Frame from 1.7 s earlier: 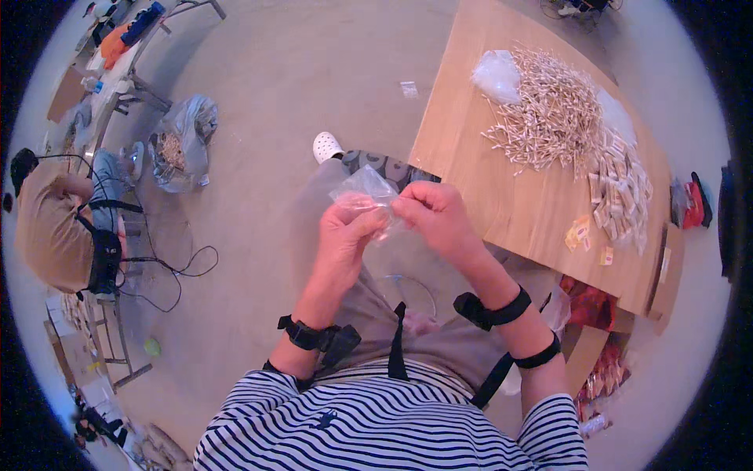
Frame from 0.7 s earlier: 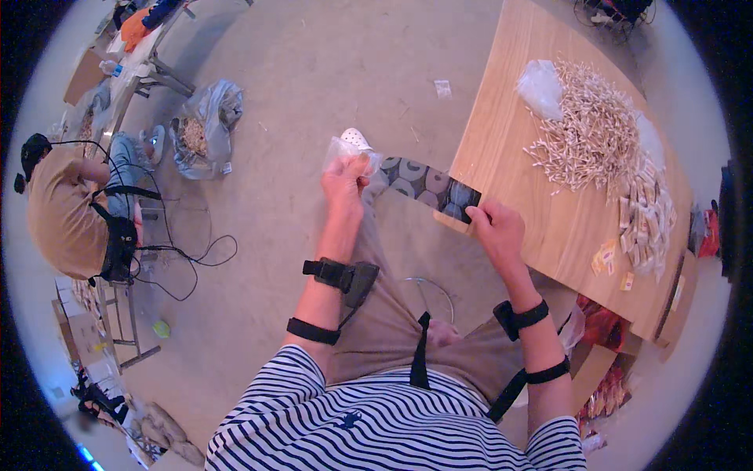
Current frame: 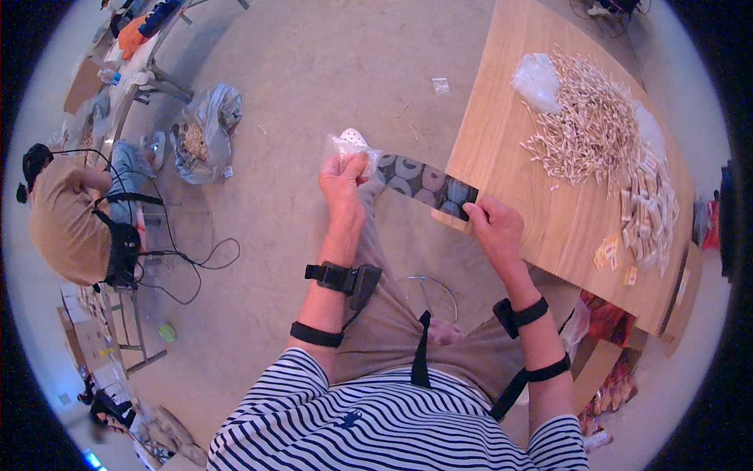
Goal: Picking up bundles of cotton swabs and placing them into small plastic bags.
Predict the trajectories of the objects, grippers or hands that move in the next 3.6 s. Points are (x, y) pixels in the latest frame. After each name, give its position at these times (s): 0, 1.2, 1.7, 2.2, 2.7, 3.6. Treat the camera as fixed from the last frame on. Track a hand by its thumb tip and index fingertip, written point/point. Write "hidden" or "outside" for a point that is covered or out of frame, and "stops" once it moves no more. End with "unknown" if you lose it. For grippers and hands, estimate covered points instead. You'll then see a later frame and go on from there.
small clear plastic bag: (352, 154) (355, 154) (359, 153) (373, 164) (410, 174) (406, 178)
left hand: (361, 153)/(357, 156) (366, 154)/(360, 157) (369, 158)/(363, 159) (387, 168)/(375, 159) (425, 180)/(410, 172) (459, 221)/(455, 210)
right hand: (467, 206)/(480, 218) (469, 205)/(481, 219) (468, 206)/(479, 218) (468, 206)/(479, 218) (461, 204)/(473, 214) (532, 180)/(537, 174)

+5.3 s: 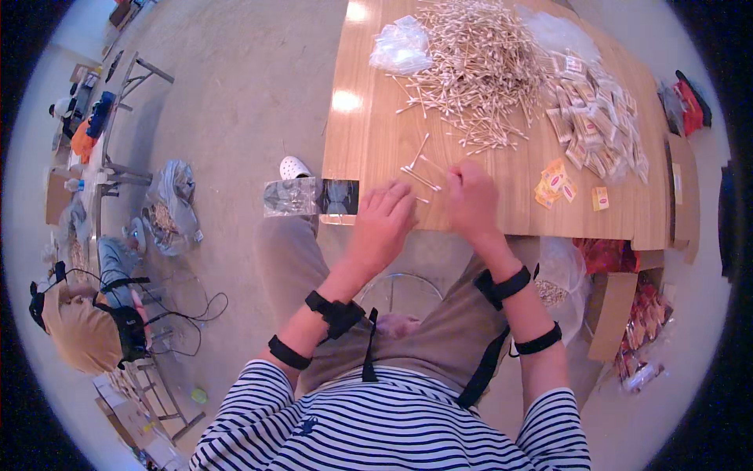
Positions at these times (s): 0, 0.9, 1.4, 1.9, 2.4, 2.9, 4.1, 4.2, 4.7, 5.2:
left hand: (410, 219)/(411, 198) (423, 238)/(416, 185) (418, 237)/(415, 187) (417, 237)/(415, 187) (420, 238)/(423, 174) (420, 237)/(425, 174) (422, 236)/(428, 174) (422, 237)/(430, 174) (418, 236)/(425, 179) (421, 234)/(430, 174)
right hand: (453, 176)/(454, 176) (438, 183)/(440, 180) (424, 151)/(424, 148) (426, 166)/(428, 157) (448, 169)/(449, 166) (458, 139)/(459, 132) (440, 181)/(440, 174) (443, 174)/(442, 168) (416, 151)/(418, 146) (440, 154)/(441, 153)

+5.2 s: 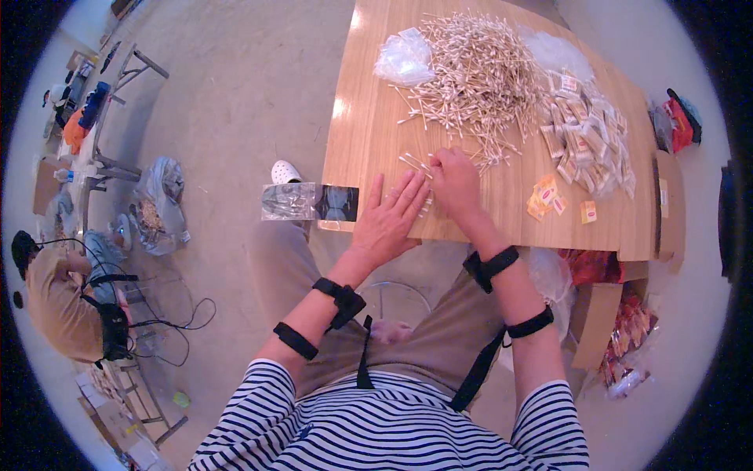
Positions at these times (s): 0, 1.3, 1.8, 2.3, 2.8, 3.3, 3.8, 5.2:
right hand: (436, 166)/(437, 164) (429, 174)/(431, 173) (446, 166)/(447, 163) (456, 155)/(455, 152) (443, 157)/(443, 156) (462, 178)/(462, 173) (461, 144)/(460, 144) (450, 166)/(451, 163)

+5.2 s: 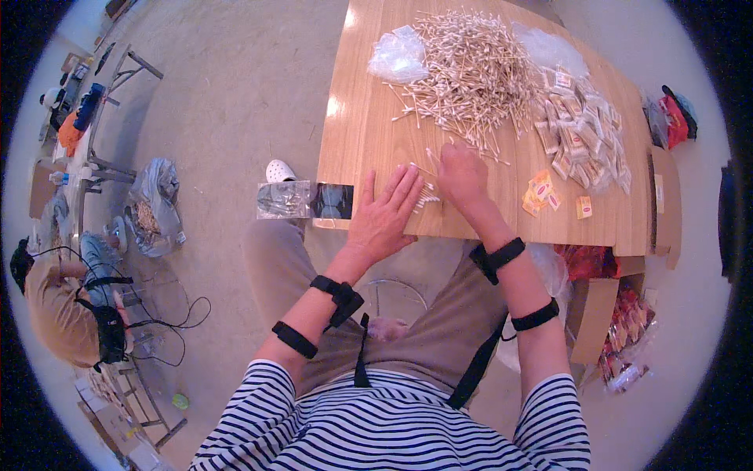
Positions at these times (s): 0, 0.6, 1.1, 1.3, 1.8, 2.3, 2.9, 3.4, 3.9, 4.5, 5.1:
left hand: (411, 242)/(420, 179) (411, 241)/(419, 177) (411, 240)/(421, 179) (411, 241)/(420, 178) (411, 240)/(421, 180) (411, 241)/(418, 178) (411, 240)/(419, 178) (412, 240)/(419, 178) (409, 239)/(420, 179) (408, 210)/(413, 176) (398, 228)/(411, 177)
right hand: (444, 163)/(446, 160) (444, 160)/(452, 160) (432, 169)/(437, 171) (429, 175)/(437, 171) (448, 168)/(450, 166) (455, 164)/(458, 159) (457, 160)/(460, 155) (460, 181)/(461, 179) (498, 164)/(508, 160) (446, 223)/(472, 181) (423, 237)/(448, 187)

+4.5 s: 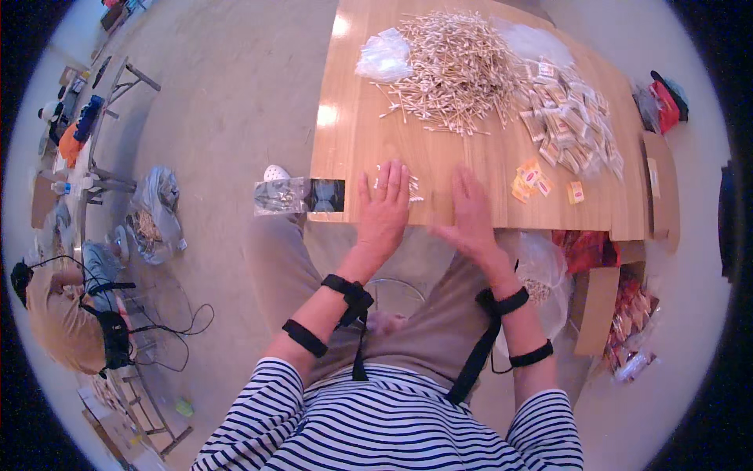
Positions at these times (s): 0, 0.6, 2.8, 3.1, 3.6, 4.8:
small bunch of wooden cotton swabs: (398, 185) (400, 189) (377, 186) (375, 187) hidden (374, 189)
left hand: (399, 203)/(402, 170) (391, 222)/(400, 170) (365, 251)/(360, 200) (367, 244)/(362, 201) (369, 243)/(362, 202) (369, 236)/(361, 191)
right hand: (437, 214)/(460, 172) (416, 230)/(437, 179) (383, 217)/(377, 167) (382, 215)/(379, 165) unknown

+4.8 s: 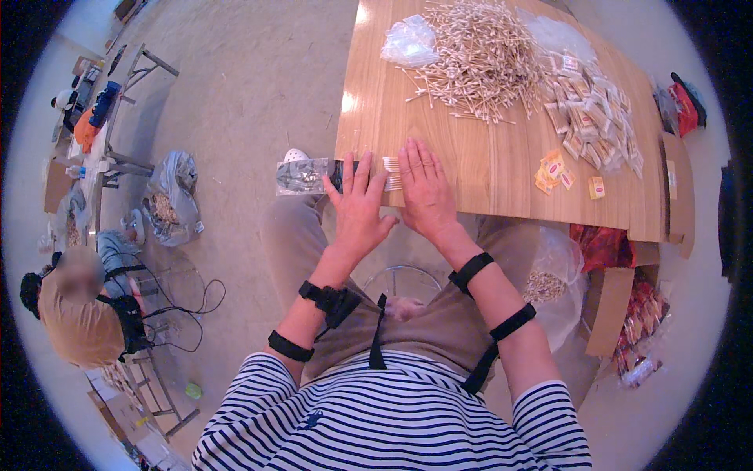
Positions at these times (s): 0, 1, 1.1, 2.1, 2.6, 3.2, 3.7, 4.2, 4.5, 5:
small yellow paper label: (566, 180) (566, 180) (566, 180) (566, 180) (566, 180) hidden hidden hidden hidden (554, 168)
left hand: (392, 221)/(386, 175) (391, 216)/(384, 167) (391, 217)/(384, 168) (384, 209)/(390, 154) stops

